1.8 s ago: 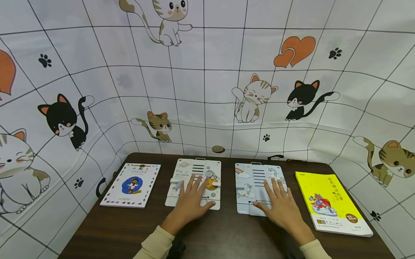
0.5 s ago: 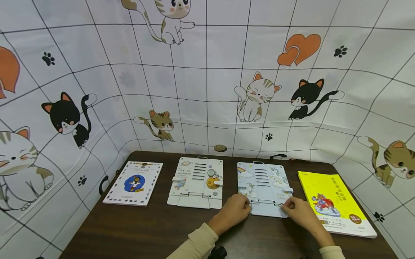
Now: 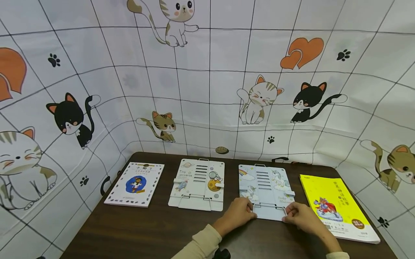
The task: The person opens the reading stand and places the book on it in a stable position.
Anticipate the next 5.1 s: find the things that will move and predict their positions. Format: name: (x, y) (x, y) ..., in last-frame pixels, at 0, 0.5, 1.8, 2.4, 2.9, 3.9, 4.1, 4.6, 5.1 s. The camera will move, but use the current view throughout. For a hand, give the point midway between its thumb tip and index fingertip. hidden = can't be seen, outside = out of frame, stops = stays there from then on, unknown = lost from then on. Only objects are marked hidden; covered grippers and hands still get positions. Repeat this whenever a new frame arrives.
left hand: (251, 212) (252, 214) (246, 198) (238, 180) (240, 182) (236, 173) (237, 174) (237, 172) (239, 171)
right hand: (281, 215) (282, 216) (287, 204) (289, 186) stops

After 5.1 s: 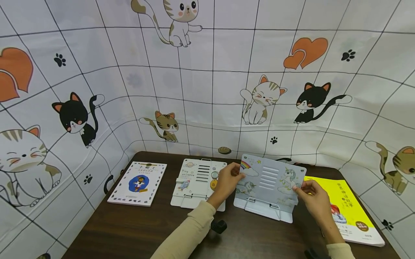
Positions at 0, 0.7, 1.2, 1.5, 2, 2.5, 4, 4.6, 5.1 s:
light blue unicorn reading stand: (268, 187) (262, 189) (254, 190) (249, 191) (248, 191) (248, 191) (256, 191) (262, 187) (262, 181)
left hand: (241, 171) (240, 162) (243, 158) (245, 156) (242, 159) (240, 185) (249, 197) (242, 181) (238, 163)
right hand: (293, 185) (278, 200) (256, 206) (244, 205) (241, 204) (241, 205) (253, 153) (275, 155) (288, 160)

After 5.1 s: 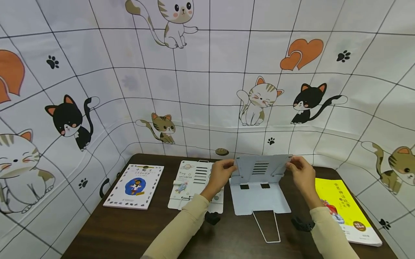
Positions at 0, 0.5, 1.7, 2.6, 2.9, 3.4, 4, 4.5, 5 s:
right hand: (285, 161) (288, 163) (276, 182) (259, 237) (259, 237) (262, 229) (264, 197) stops

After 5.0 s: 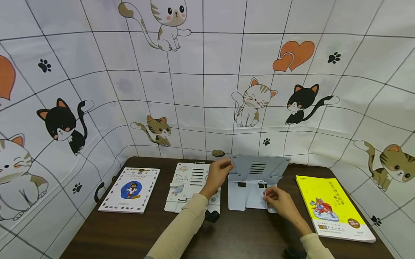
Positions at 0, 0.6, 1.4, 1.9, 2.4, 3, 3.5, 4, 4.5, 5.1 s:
light blue unicorn reading stand: (256, 182) (256, 184) (256, 185) (256, 185) (258, 186) (258, 187) (259, 189) stops
left hand: (231, 163) (232, 169) (232, 173) (231, 173) (238, 184) (263, 204) (255, 189) (245, 162) (252, 161) (247, 160)
right hand: (261, 196) (261, 197) (262, 195) (286, 173) (283, 163) (259, 153) (267, 156) (274, 186) (265, 201) (272, 200)

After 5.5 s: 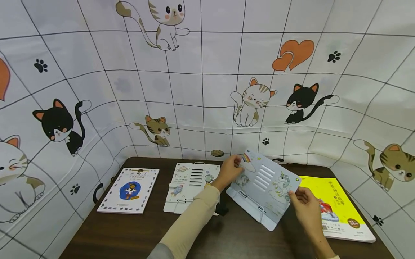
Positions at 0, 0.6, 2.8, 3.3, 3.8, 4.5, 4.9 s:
light blue unicorn reading stand: (263, 189) (263, 179) (260, 184) stops
yellow book: (331, 206) (331, 206) (311, 216) (313, 214) (315, 207) (304, 170) (286, 160)
left hand: (240, 164) (236, 170) (281, 214) (289, 218) (288, 214) (271, 179) (258, 168)
right hand: (288, 189) (285, 166) unknown

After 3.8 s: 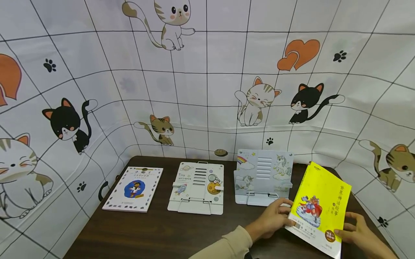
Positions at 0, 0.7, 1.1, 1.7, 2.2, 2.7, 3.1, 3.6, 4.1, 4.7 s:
yellow book: (320, 207) (308, 170) (290, 159) (272, 149) (269, 153) (269, 158) (263, 155) (264, 157) (265, 161) (265, 167)
left hand: (292, 214) (275, 179) (262, 167) (249, 160) (246, 162) (246, 166) (242, 165) (243, 167) (242, 168) (241, 173)

